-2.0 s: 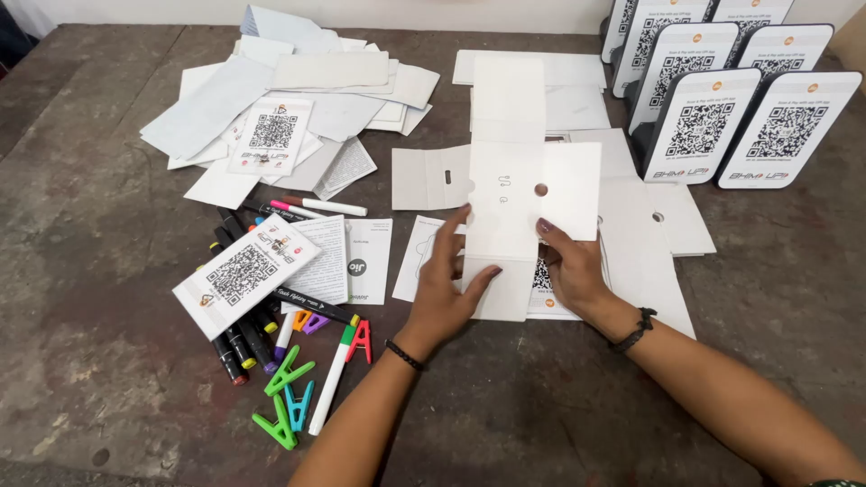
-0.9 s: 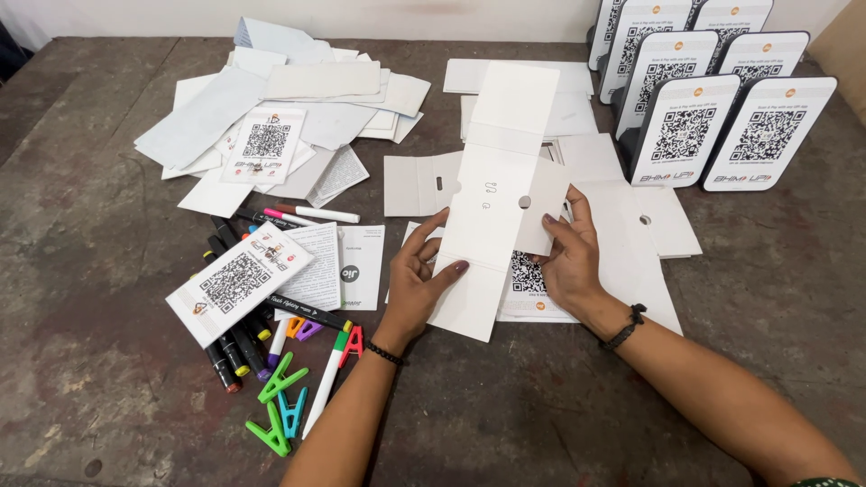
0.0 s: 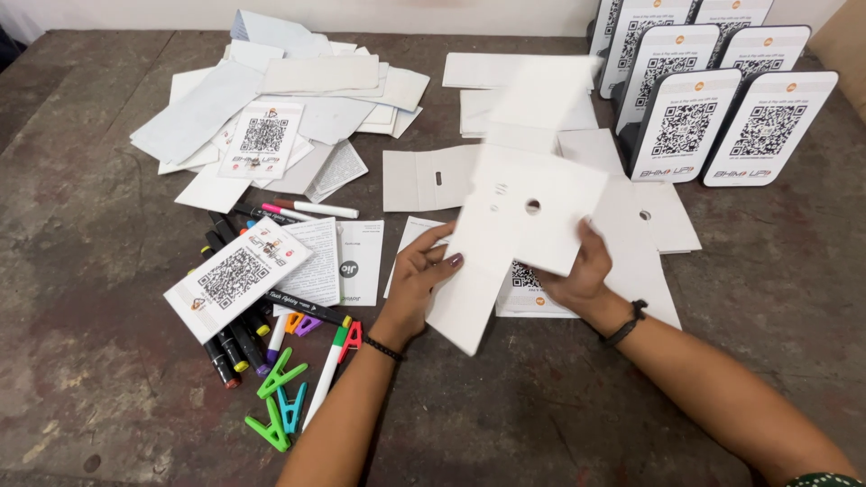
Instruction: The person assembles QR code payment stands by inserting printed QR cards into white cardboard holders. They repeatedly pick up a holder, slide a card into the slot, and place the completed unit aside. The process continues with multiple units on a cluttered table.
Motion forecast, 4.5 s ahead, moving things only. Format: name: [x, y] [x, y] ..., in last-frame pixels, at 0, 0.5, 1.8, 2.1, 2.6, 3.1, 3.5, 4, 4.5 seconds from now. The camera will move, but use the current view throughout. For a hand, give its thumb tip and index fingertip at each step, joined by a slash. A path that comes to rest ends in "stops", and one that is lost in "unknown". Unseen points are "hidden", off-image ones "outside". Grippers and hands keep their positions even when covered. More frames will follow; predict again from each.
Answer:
T-shaped white cardboard holder with round hole: [514, 206] [513, 211] [538, 199] [479, 245] [482, 233] [437, 208] [502, 291] [575, 330] [612, 239]
left hand: [462, 260]/[464, 223] [449, 255]/[481, 275] [478, 271]/[504, 280] [435, 243]/[483, 246] [455, 251]/[484, 254] [460, 255]/[459, 231] [454, 328]/[474, 297] [437, 252]/[491, 297] [524, 278]/[534, 234]
right hand: [579, 216]/[538, 195] [507, 258]/[489, 212] [519, 243]/[533, 201] [513, 235]/[514, 229] [519, 226]/[520, 216] [502, 250]/[497, 222] [560, 218]/[545, 198] [601, 224]/[577, 278] [652, 277]/[647, 232]

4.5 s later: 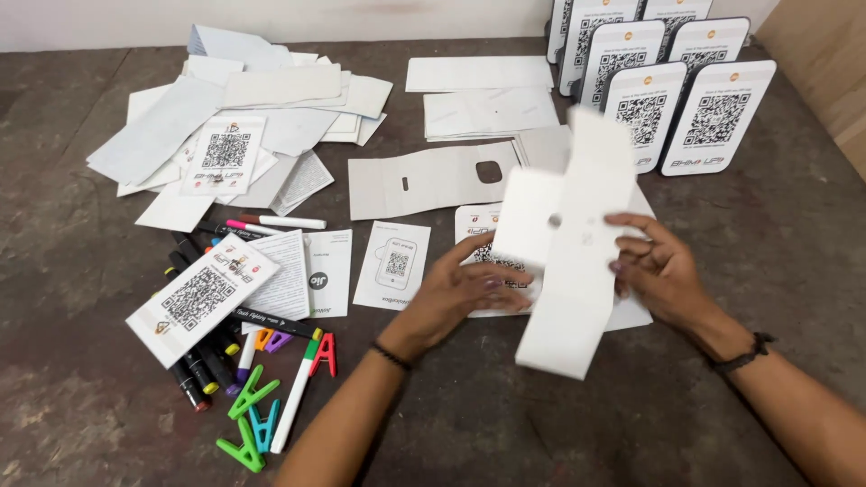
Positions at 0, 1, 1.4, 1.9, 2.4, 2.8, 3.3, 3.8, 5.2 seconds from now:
T-shaped white cardboard holder with round hole: [574, 233] [604, 241] [665, 288] [610, 237] [605, 238] [597, 234] [590, 223] [592, 216] [592, 213]
left hand: [488, 276]/[498, 232] [548, 280]/[560, 277] [596, 326]/[602, 357] [535, 271]/[556, 258] [571, 304]/[550, 247] [579, 312]/[561, 254] [583, 313]/[564, 252] [585, 331]/[559, 250] [596, 366]/[599, 320]
right hand: [613, 268]/[606, 224] [660, 249]/[628, 220] [627, 284]/[600, 243] [650, 247]/[630, 219] [665, 210]/[657, 180] [651, 219]/[662, 192] [665, 212]/[666, 185] [663, 212]/[674, 192] [671, 201]/[672, 201]

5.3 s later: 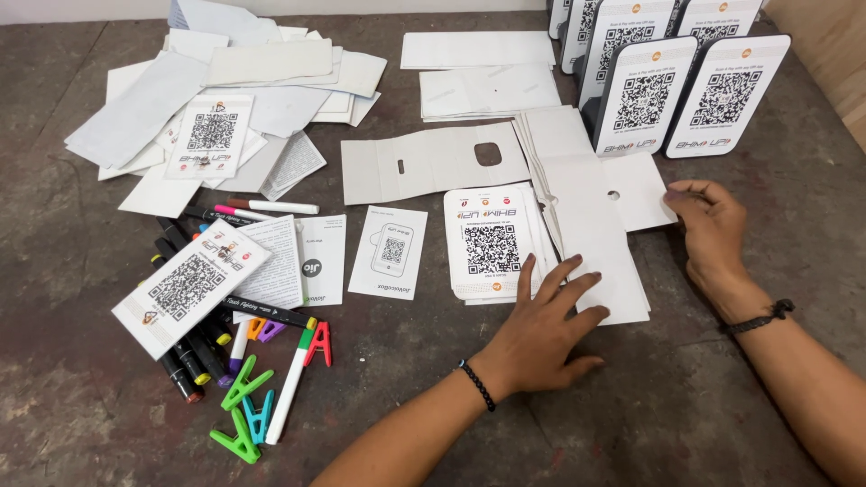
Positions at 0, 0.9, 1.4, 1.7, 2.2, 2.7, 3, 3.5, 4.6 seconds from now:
left hand: [598, 366]/[603, 315] [594, 352]/[591, 305] [592, 343]/[592, 301] [592, 344]/[592, 304] [409, 222]/[381, 181] [416, 258]/[378, 229] [419, 259]/[380, 226] [421, 257]/[383, 229] [317, 199]/[298, 187]
right hand: [671, 197]/[673, 189] [664, 204]/[674, 188] [662, 213]/[657, 190] [666, 215]/[657, 194] [669, 214]/[667, 194] [668, 214]/[668, 195] [669, 214]/[669, 195] [674, 212]/[673, 197] [355, 213]/[337, 178]

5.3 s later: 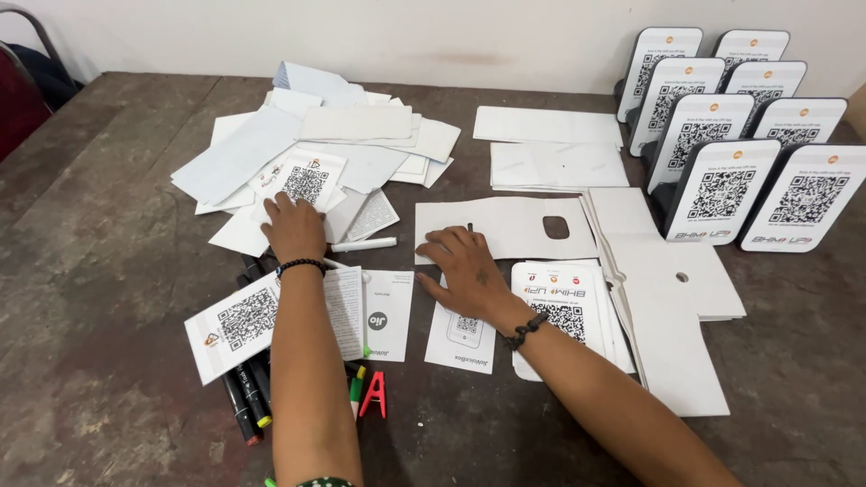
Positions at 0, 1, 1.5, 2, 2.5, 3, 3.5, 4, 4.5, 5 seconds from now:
bunch of QR cards in plastic sleeves: [303, 187] [472, 248] [510, 304] [524, 308] [531, 303] [535, 282] [579, 348] [567, 341] [571, 338] [566, 331]
left hand: [317, 216]/[303, 215] [480, 315]/[457, 260] [459, 315]/[452, 286] [484, 329]/[467, 295] [513, 343]/[493, 301] [522, 345]/[476, 280] [555, 386]/[534, 327] [558, 417]/[543, 348] [559, 410]/[544, 347] [560, 406]/[545, 344]
right hand: [422, 278]/[420, 252] [491, 233]/[488, 215] [538, 312]/[541, 286] [544, 312]/[566, 262] [558, 296]/[559, 265] [563, 280]/[565, 246] [607, 348]/[605, 298] [589, 417]/[564, 347] [574, 365]/[567, 317] [557, 263]/[549, 245]

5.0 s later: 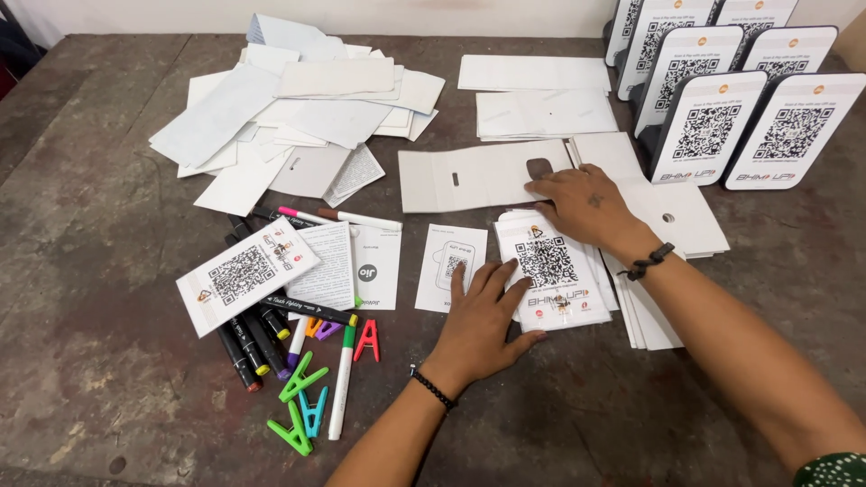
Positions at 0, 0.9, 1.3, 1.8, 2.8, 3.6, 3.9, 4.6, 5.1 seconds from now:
cardboard strip with slot and square cutout: [487, 176] [487, 150] stops
right hand: [539, 206]/[532, 189] [530, 186]/[529, 166] [532, 189]/[531, 171] [543, 269]/[538, 228] [567, 327]/[553, 281] [593, 322]/[566, 266] [588, 319]/[604, 277] [590, 301]/[617, 296] [591, 307]/[615, 301]

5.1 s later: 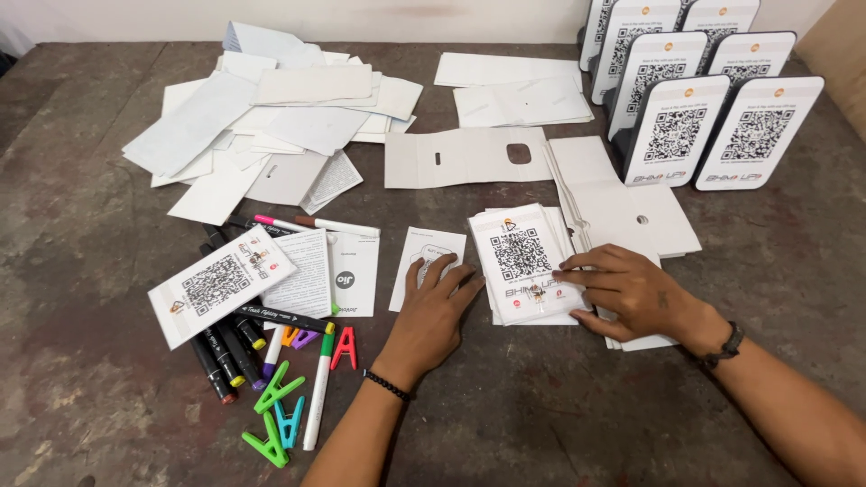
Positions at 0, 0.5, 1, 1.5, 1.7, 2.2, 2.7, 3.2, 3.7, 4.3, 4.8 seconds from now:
bunch of QR cards in plastic sleeves: [522, 261] [526, 264] [522, 262] [519, 262] [518, 262] [517, 262] [520, 261] [524, 262] [525, 257] [532, 245] [535, 243]
stack of printed QR cards: [524, 262] [524, 262] [524, 262] [524, 262] [524, 262] [520, 264] [522, 263] [525, 265] [525, 258] [533, 249] [539, 246]
left hand: [449, 310]/[479, 278] [457, 306]/[481, 281] [481, 309]/[481, 285] [485, 313]/[475, 280] [489, 315]/[474, 278] [494, 321]/[477, 261] [496, 329]/[485, 274] [489, 316]/[492, 291] [486, 312]/[490, 280] [502, 318]/[497, 283] [504, 298]/[498, 274]
right hand: [576, 312]/[599, 306] [577, 311]/[597, 306] [554, 317]/[575, 277] [546, 309]/[569, 268] [558, 298]/[585, 263] [557, 294]/[571, 259] [553, 310]/[564, 260] [549, 333]/[541, 278] [543, 318]/[546, 274] [548, 305]/[550, 259] [550, 299]/[552, 256]

